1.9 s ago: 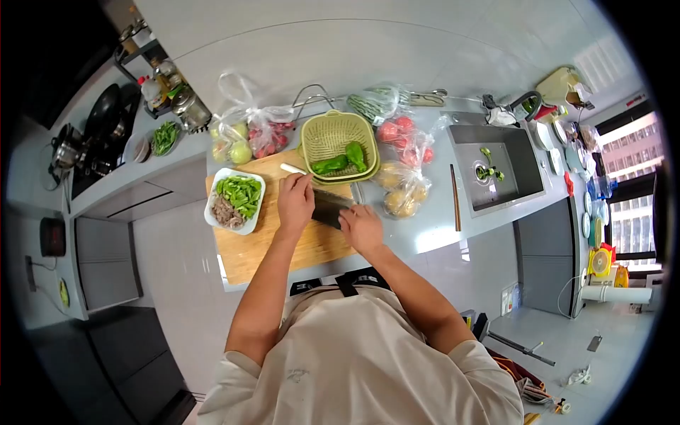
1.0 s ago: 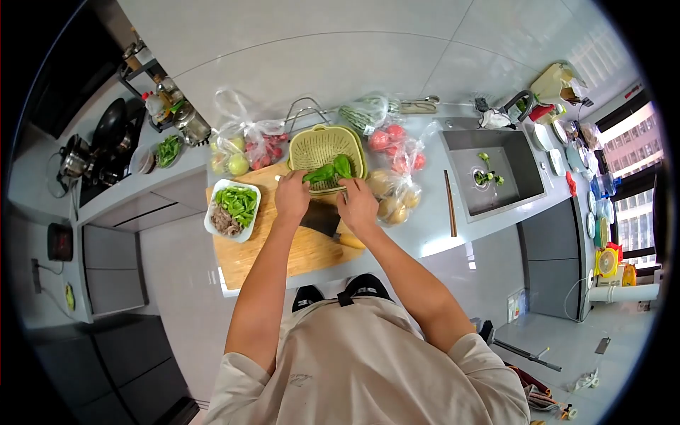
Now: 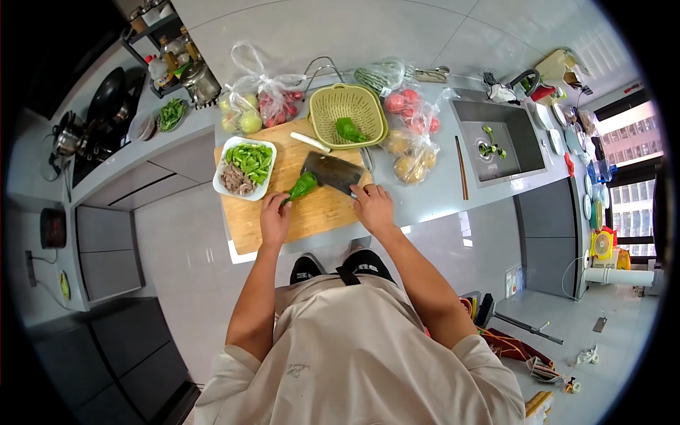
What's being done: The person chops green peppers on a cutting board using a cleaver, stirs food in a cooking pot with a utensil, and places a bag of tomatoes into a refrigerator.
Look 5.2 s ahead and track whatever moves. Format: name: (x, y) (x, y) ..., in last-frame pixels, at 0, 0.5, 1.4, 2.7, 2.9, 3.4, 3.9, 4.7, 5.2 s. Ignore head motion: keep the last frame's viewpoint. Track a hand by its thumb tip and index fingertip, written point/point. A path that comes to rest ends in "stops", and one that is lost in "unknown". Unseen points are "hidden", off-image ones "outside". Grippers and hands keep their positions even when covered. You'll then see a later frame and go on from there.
cleaver with wooden handle: (334, 172) (340, 182) (335, 193) (313, 192) (328, 181) (319, 191) (312, 203) (305, 191) (345, 178)
long green pepper: (303, 185) (304, 186) (303, 186) (283, 177) (289, 184) (295, 192) (296, 193) (293, 194) (300, 180)
left hand: (289, 203)/(288, 195) (286, 200)/(287, 193) (285, 200)/(287, 193) (292, 189)/(288, 186) (295, 190)/(294, 188) (294, 203)/(295, 195) (298, 202)/(298, 196) (295, 204)/(297, 197) (318, 184)/(321, 176)
right hand: (356, 203)/(355, 188) (362, 199)/(360, 206) (359, 203)/(357, 211) (333, 207)/(338, 206) (348, 199)/(355, 199) (341, 216)/(345, 208) (334, 226)/(336, 215) (331, 214)/(335, 210) (363, 207)/(368, 202)

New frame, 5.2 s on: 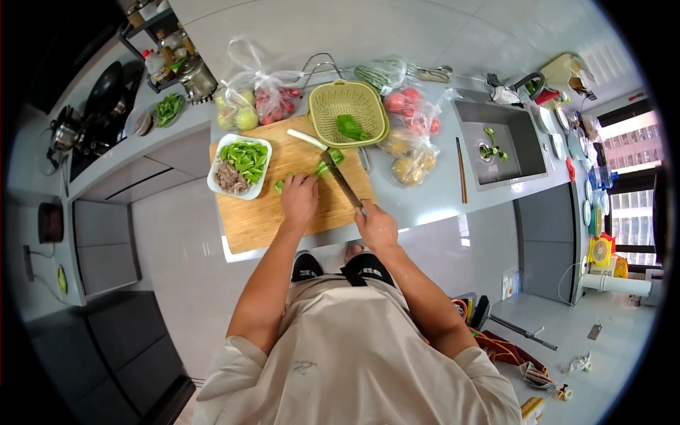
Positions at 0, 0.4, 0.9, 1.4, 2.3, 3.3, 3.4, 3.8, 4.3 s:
cleaver with wooden handle: (341, 180) (355, 183) (345, 195) (337, 192) (335, 185) (328, 191) (324, 198) (319, 206) (313, 217)
long green pepper: (294, 181) (323, 181) (318, 180) (319, 179) (316, 179) (300, 199) (299, 205) (290, 210) (290, 210)
left hand: (313, 185)/(316, 176) (311, 180)/(317, 175) (311, 189)/(316, 181) (310, 188)/(314, 184) (310, 189)/(314, 183) (292, 207)/(296, 200) (290, 211)/(294, 203) (290, 219)/(293, 210) (290, 220)/(293, 213)
right hand: (358, 210)/(364, 205) (373, 213)/(378, 206) (367, 221)/(371, 216) (356, 217)/(360, 211) (356, 214)/(360, 210) (353, 222)/(357, 215) (353, 227)/(356, 220) (350, 233)/(352, 226) (343, 238)/(346, 232)

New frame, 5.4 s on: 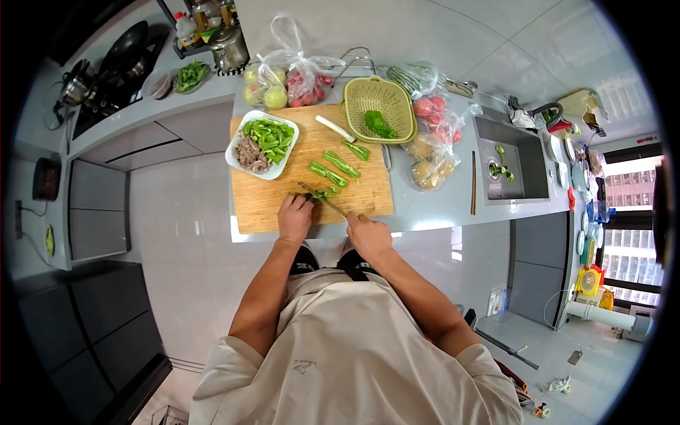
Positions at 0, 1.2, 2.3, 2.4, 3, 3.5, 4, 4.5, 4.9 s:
cleaver with wooden handle: (324, 200) (325, 191) (320, 198) (318, 196) (327, 203) (325, 192) (317, 199) (369, 208) (351, 213)
long green pepper: (314, 195) (310, 195) (311, 193) (307, 194) (304, 194) (303, 194) (305, 193) (330, 186) (331, 187)
left hand: (308, 207)/(313, 202) (302, 208)/(308, 200) (298, 206)/(303, 196) (298, 207)/(303, 198) (297, 206)/(303, 197) (297, 206)/(301, 197) (300, 205)/(303, 197) (312, 199)/(317, 174) (320, 201)/(329, 175)
right hand: (352, 229)/(355, 224) (352, 214)/(355, 210) (346, 229)/(350, 227) (343, 224)/(349, 221) (353, 220)/(353, 216) (349, 217)/(354, 214) (347, 223)/(348, 219) (373, 235)/(373, 242) (352, 241)/(351, 244)

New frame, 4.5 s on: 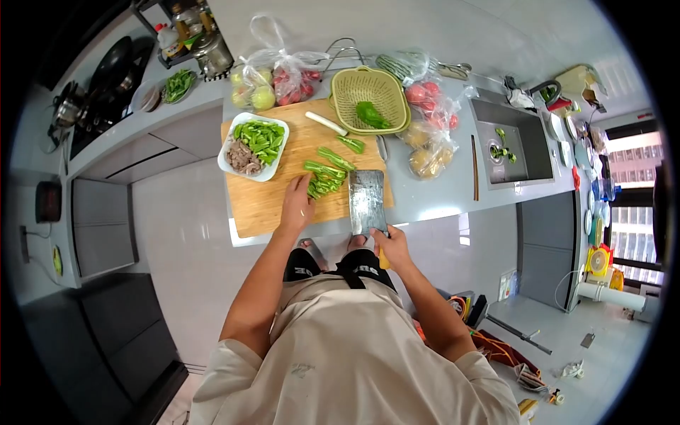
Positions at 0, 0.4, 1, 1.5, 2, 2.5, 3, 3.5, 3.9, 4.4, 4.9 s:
cleaver with wooden handle: (367, 202) (349, 208) (320, 201) (283, 165) (293, 162) (361, 176) (361, 188) (351, 192) (343, 190) (336, 186) (337, 181)
long green pepper: (324, 183) (326, 184) (304, 183) (323, 162) (323, 162) (322, 166) (326, 183) stops
left hand: (308, 197)/(310, 172) (316, 199)/(323, 172) (306, 198)/(299, 173) (265, 158)/(253, 149) (265, 152)/(264, 141) (318, 187)/(326, 176) (320, 196)/(324, 187) (319, 199)/(322, 184) (317, 197)/(320, 186) (309, 198)/(313, 185) (309, 200)/(313, 190)
right hand: (373, 230)/(374, 237) (352, 237)/(351, 240) (327, 232)/(328, 237) (293, 188)/(299, 193) (306, 188)/(310, 189) (375, 209)/(380, 213) (391, 214)/(394, 209) (382, 209)/(381, 204) (371, 208)/(373, 206) (375, 201)/(376, 200) (370, 198)/(370, 198)

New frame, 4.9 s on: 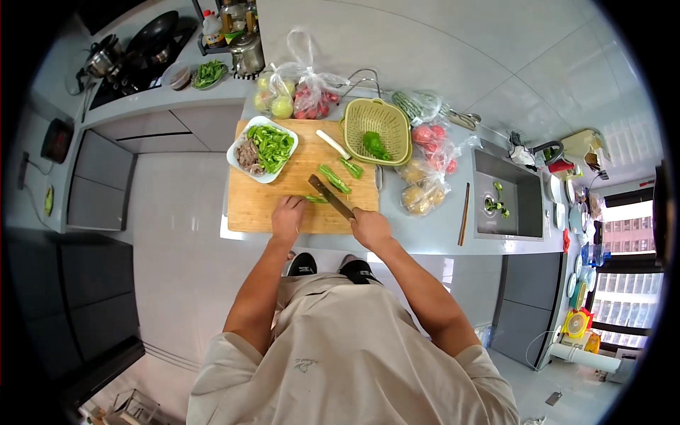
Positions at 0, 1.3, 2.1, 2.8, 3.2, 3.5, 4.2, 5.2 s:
cleaver with wooden handle: (330, 198) (321, 200) (318, 202) (362, 219) (347, 220) (328, 213) (362, 221) (298, 183)
long green pepper: (316, 199) (309, 198) (304, 200) (318, 197) (320, 195) (317, 197) (318, 197) (280, 169)
left hand: (302, 210)/(307, 201) (300, 212)/(307, 204) (296, 214)/(303, 206) (307, 209)/(307, 191) (305, 205)/(310, 193) (303, 209)/(308, 203) (300, 207)/(303, 189) (281, 178)/(282, 159)
right hand: (357, 220)/(357, 219) (351, 222)/(351, 219) (343, 223)/(348, 221) (366, 244)/(367, 251) (357, 249)/(361, 253) (351, 241)/(353, 241) (362, 248)/(365, 256) (300, 214)/(304, 221)

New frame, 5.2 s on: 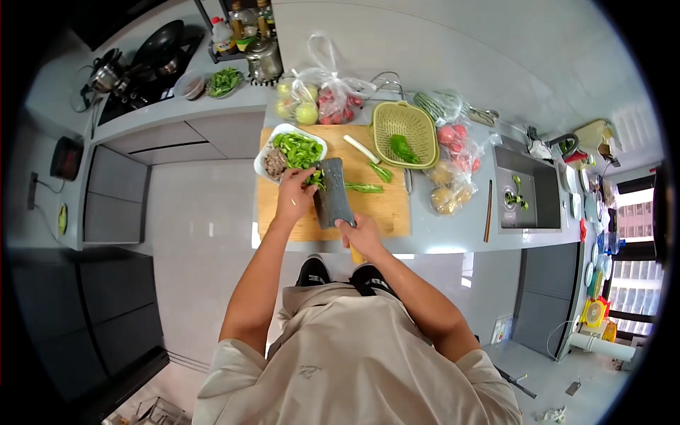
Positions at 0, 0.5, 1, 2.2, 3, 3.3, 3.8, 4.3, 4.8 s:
cleaver with wooden handle: (334, 192) (310, 156) (349, 169) (391, 215) (381, 216) (377, 215) (371, 215) (373, 212) (362, 216)
long green pepper: (316, 180) (367, 186) hidden (369, 206) (363, 207) (362, 207) (356, 208) (350, 210) (347, 209)
left hand: (314, 187)/(315, 168) (291, 151)/(295, 138) (309, 169)/(318, 156) (350, 217)/(357, 207) (348, 216)/(353, 207) (348, 217)/(353, 208) (342, 218)/(347, 208) stops
right hand: (337, 223)/(342, 229) (313, 180)/(320, 186) (358, 200)/(359, 201) (417, 232)/(419, 232) (407, 233)/(409, 234) (402, 234)/(402, 234) (399, 237)/(401, 236) (393, 234)/(396, 232) (390, 239)/(390, 238)

